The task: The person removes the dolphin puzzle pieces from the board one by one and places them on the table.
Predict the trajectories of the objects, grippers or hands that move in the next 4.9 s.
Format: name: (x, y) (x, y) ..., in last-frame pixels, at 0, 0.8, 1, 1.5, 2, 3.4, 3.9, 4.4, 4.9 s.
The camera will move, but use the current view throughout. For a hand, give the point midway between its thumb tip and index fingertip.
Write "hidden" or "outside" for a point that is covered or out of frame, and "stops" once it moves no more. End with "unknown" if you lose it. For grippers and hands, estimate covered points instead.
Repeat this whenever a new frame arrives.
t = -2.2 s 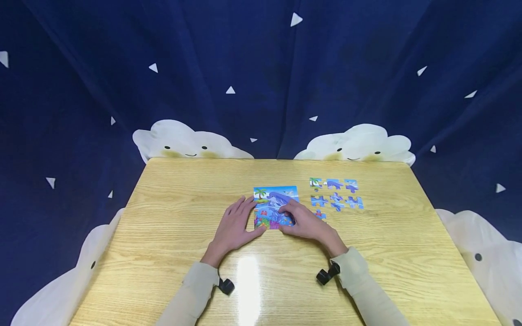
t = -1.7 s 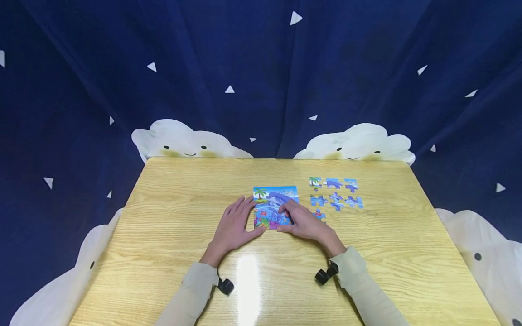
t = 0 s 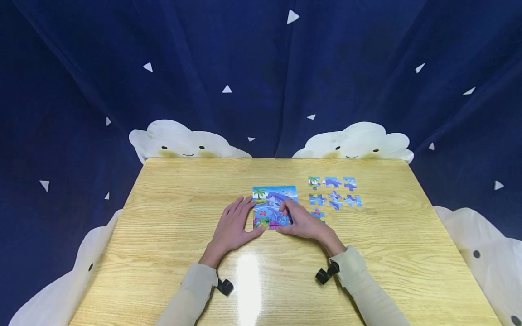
blue puzzle piece with pink coral: (276, 222) (276, 221) (276, 221) (276, 224) (278, 222) (318, 216) (336, 217) stops
right hand: (281, 221) (279, 221) (279, 223) (284, 225) (284, 223) (322, 216) (341, 217) (343, 219) (343, 221)

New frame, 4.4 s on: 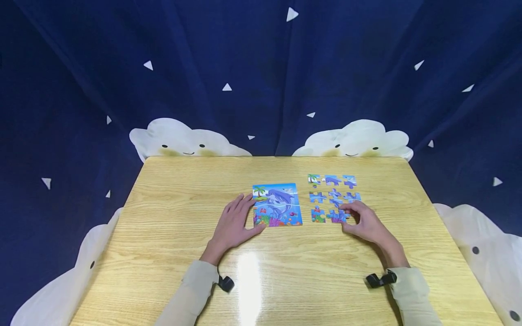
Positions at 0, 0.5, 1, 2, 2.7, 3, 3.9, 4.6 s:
blue puzzle piece with red fish: (294, 218) (294, 218) (294, 218) (292, 217) (287, 217) (287, 217) (284, 215) (278, 226)
right hand: (343, 216) (343, 218) (339, 213) (289, 216) (285, 216) (283, 216) (283, 213) (280, 224)

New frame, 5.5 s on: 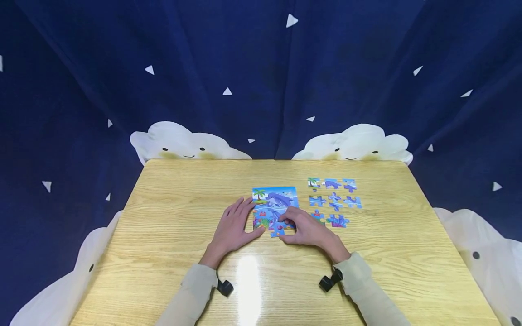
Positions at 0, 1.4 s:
blue puzzle piece with red fish: (278, 230) (354, 218)
right hand: (281, 230) (361, 220)

